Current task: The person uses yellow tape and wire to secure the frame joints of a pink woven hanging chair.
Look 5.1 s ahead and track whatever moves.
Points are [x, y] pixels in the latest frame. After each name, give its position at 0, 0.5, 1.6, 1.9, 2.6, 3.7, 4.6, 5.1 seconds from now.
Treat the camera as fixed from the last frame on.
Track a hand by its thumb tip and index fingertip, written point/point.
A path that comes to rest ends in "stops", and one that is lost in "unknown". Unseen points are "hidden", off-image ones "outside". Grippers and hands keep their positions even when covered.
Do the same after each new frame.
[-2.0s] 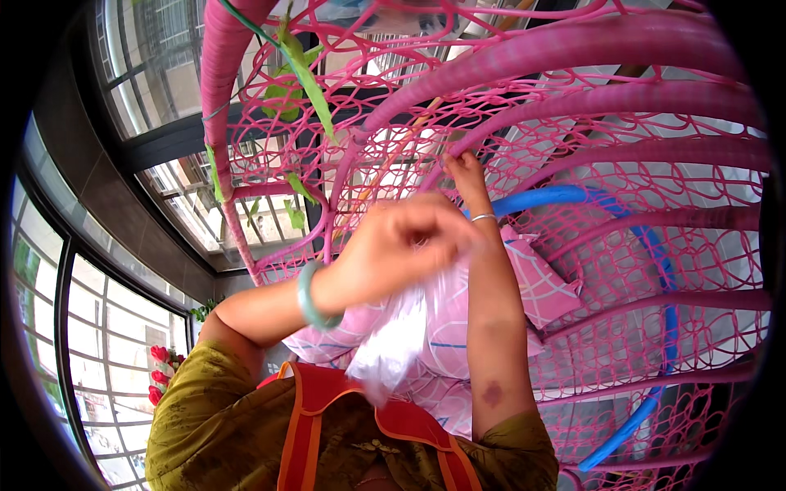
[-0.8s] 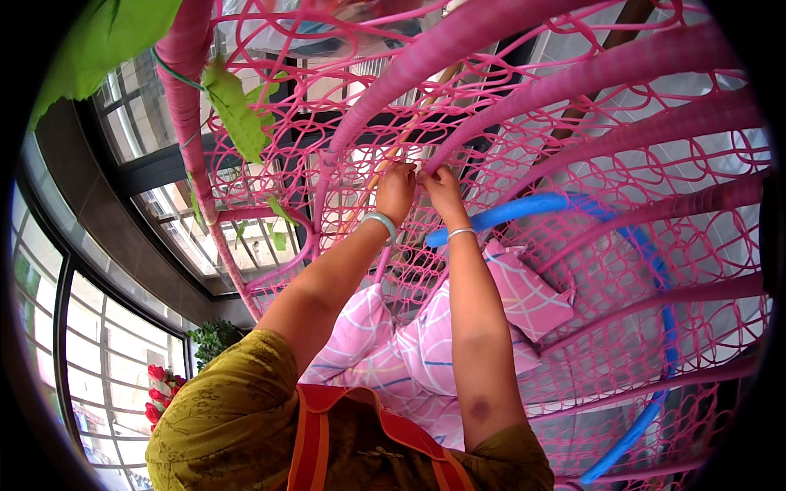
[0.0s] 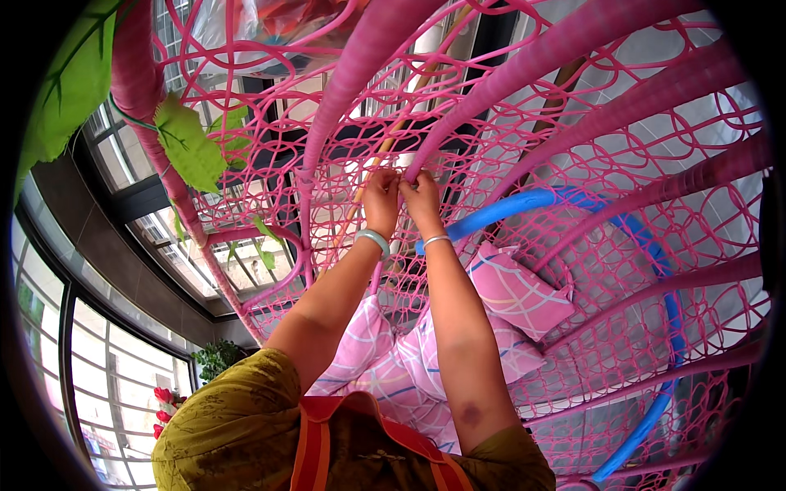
translucent pale pink plastic strip: [400, 179] [395, 187] [390, 206] [388, 212] [429, 399] [366, 441] hidden hidden
left hand: [395, 178]/[392, 173] [396, 190]/[395, 186] [399, 190]/[408, 174] [381, 196]/[381, 193] outside outside outside [386, 208]/[393, 197]

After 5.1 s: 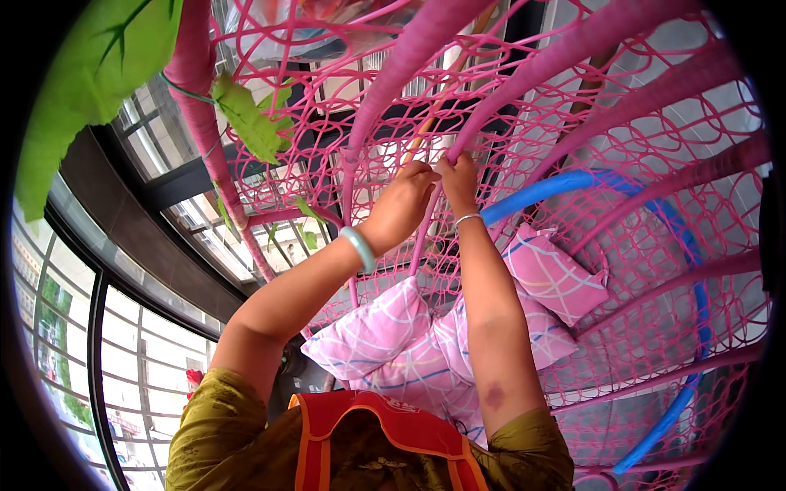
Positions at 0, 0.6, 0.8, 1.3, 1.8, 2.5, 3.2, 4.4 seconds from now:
left hand: [431, 188]/[438, 177] [426, 162]/[435, 157] [428, 158]/[432, 151] [421, 173]/[431, 162] [424, 166]/[428, 153] [437, 159]/[437, 141] [449, 162]/[439, 144] [448, 158]/[437, 142]

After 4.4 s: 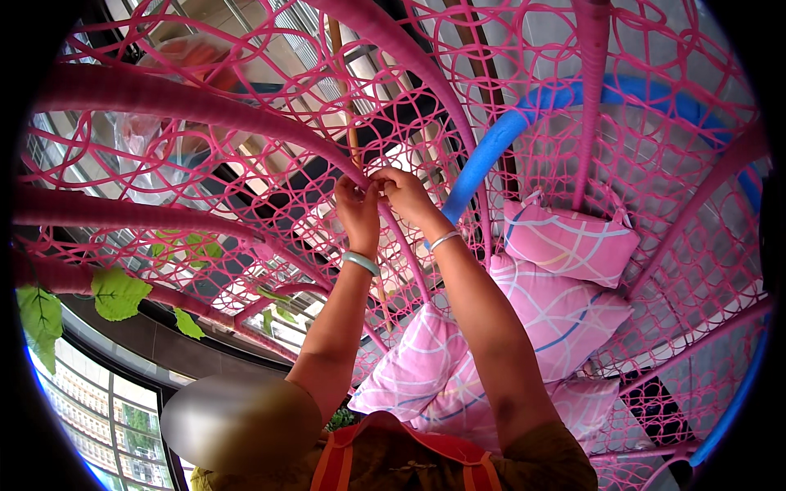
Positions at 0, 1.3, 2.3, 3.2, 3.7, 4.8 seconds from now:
right hand: [385, 182]/[372, 180] [366, 178]/[357, 184] [365, 184]/[359, 183] [365, 183]/[360, 184] [362, 175]/[364, 187] [364, 177]/[359, 182]

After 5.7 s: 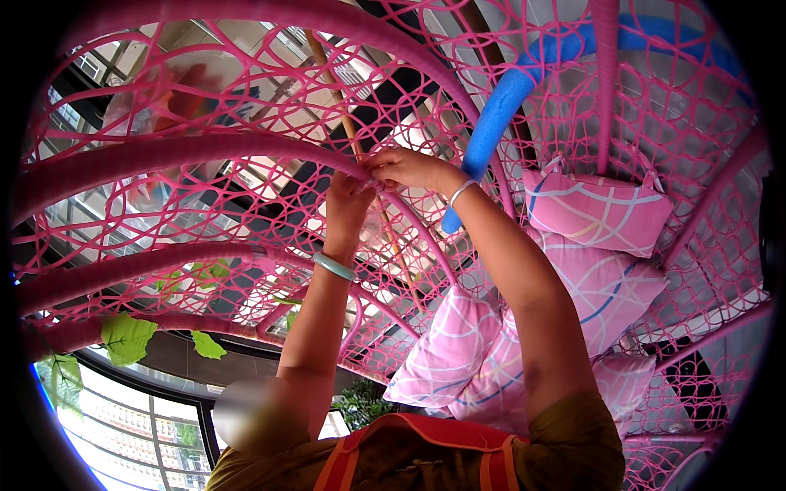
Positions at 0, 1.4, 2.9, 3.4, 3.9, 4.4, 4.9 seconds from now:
translucent pale pink plastic strip: [378, 194] [378, 211] [376, 228] [376, 227] [377, 224] [376, 221] [383, 215]
left hand: [376, 187]/[365, 162] [370, 187]/[365, 173] [368, 198]/[368, 174] [369, 198]/[371, 174] [370, 204]/[369, 174] [372, 203]/[369, 174] [375, 187]/[372, 173]
right hand: [372, 177]/[357, 175] [369, 181]/[369, 169] [379, 156]/[377, 161] [373, 168]/[372, 168] [377, 164]/[377, 164] [380, 189]/[382, 182] [387, 185]/[389, 181]

